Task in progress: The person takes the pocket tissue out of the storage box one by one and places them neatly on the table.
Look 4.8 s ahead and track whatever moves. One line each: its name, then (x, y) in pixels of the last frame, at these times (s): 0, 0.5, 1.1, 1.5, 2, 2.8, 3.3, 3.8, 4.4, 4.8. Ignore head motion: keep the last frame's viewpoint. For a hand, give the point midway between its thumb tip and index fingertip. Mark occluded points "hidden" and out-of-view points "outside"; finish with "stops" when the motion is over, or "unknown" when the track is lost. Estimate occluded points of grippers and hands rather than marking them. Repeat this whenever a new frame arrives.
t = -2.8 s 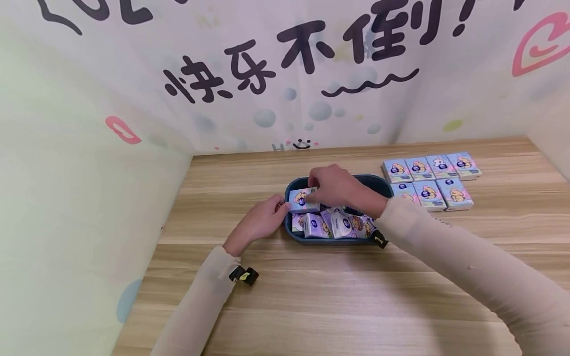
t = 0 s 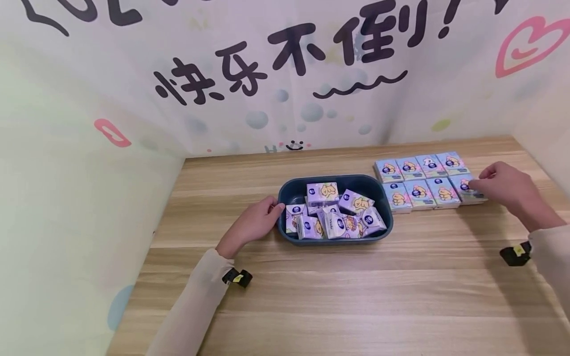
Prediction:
purple tissue pack with basket cartoon: (334, 224) (334, 224) (336, 224) (335, 225) (348, 211) (412, 219) (409, 227) stops
right hand: (473, 182) (399, 186) (339, 224) (337, 223) (348, 207) (415, 212) (413, 221) (408, 212) (366, 212) (360, 217)

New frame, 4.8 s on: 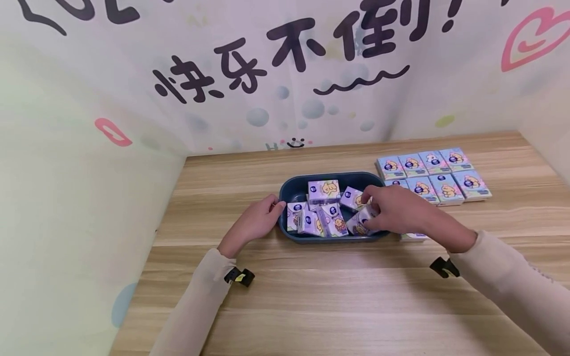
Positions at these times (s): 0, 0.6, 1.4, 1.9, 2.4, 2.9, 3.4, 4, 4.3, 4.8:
purple tissue pack with basket cartoon: (362, 222) (377, 200) (443, 217) (441, 222) stops
purple tissue pack with yellow puppy: (354, 199) (354, 199) (354, 199) (354, 199) (354, 199) (354, 199) (354, 201) (355, 203) (365, 199) (402, 197)
right hand: (362, 215) (370, 185) (441, 203) (440, 215) (426, 203) (379, 193) (353, 202) (350, 199) (360, 192) (401, 190)

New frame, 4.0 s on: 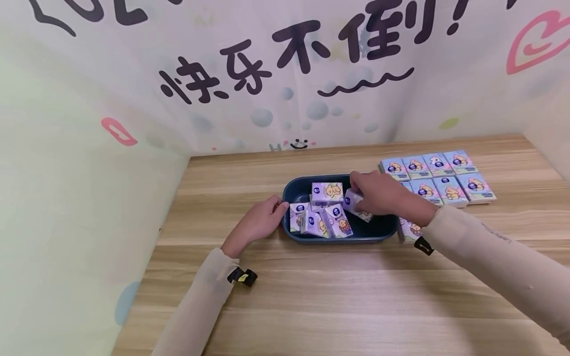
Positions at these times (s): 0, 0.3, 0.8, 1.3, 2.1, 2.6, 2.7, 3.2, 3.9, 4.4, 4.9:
purple tissue pack with yellow puppy: (359, 205) (368, 201) (406, 198) (454, 212) (470, 220) stops
purple tissue pack with basket cartoon: (338, 221) (338, 221) (338, 221) (338, 221) (338, 221) (338, 221) (338, 221) (338, 221) (337, 220) (339, 213) (388, 196)
right hand: (353, 200) (363, 194) (404, 191) (457, 204) (473, 215) (451, 204) (438, 201) (371, 194) (336, 223) (338, 210) (387, 188)

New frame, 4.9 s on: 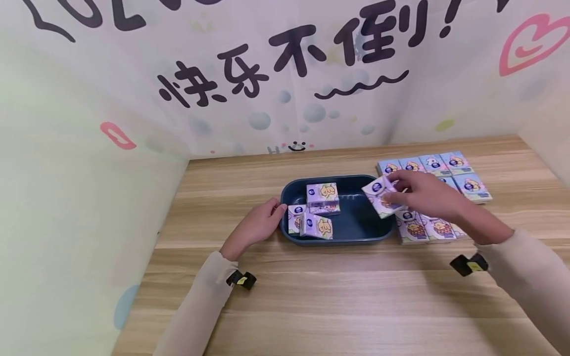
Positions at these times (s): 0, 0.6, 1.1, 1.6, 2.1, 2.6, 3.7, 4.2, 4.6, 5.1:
purple tissue pack with basket cartoon: (384, 197) (471, 207) (479, 211) (490, 216) stops
purple tissue pack with yellow puppy: (322, 193) (322, 193) (322, 193) (322, 193) (322, 193) (322, 193) (326, 201) (359, 200) (407, 223) (424, 264)
right hand: (383, 189) (475, 199) unknown

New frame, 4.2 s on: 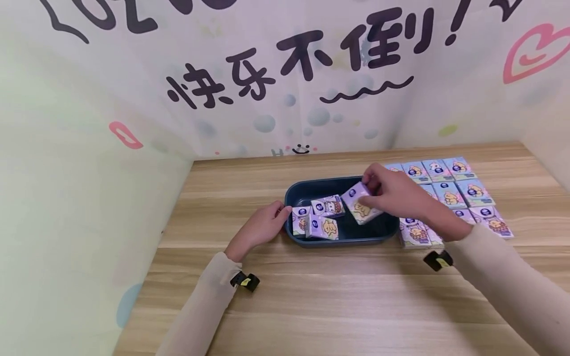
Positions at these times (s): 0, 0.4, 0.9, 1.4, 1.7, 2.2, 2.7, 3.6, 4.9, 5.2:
purple tissue pack with yellow puppy: (362, 203) (410, 226) (426, 267) stops
purple tissue pack with yellow puppy: (322, 228) (322, 228) (322, 228) (322, 228) (322, 228) (322, 228) (322, 226) (350, 212) (458, 262) (456, 261)
right hand: (359, 193) (407, 214) (423, 256) (427, 256) (410, 234) (357, 211) (319, 222) (349, 207) (454, 250) (456, 252)

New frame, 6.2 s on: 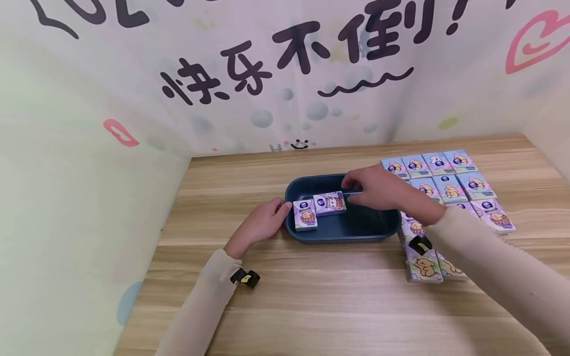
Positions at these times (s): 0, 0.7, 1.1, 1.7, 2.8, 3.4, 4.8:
purple tissue pack with white cat: (330, 203) (328, 203) (332, 209) (386, 206) (485, 255) (485, 255) hidden
right hand: (344, 193) (325, 203) (329, 205) (381, 198) (489, 242) (467, 226) (313, 208)

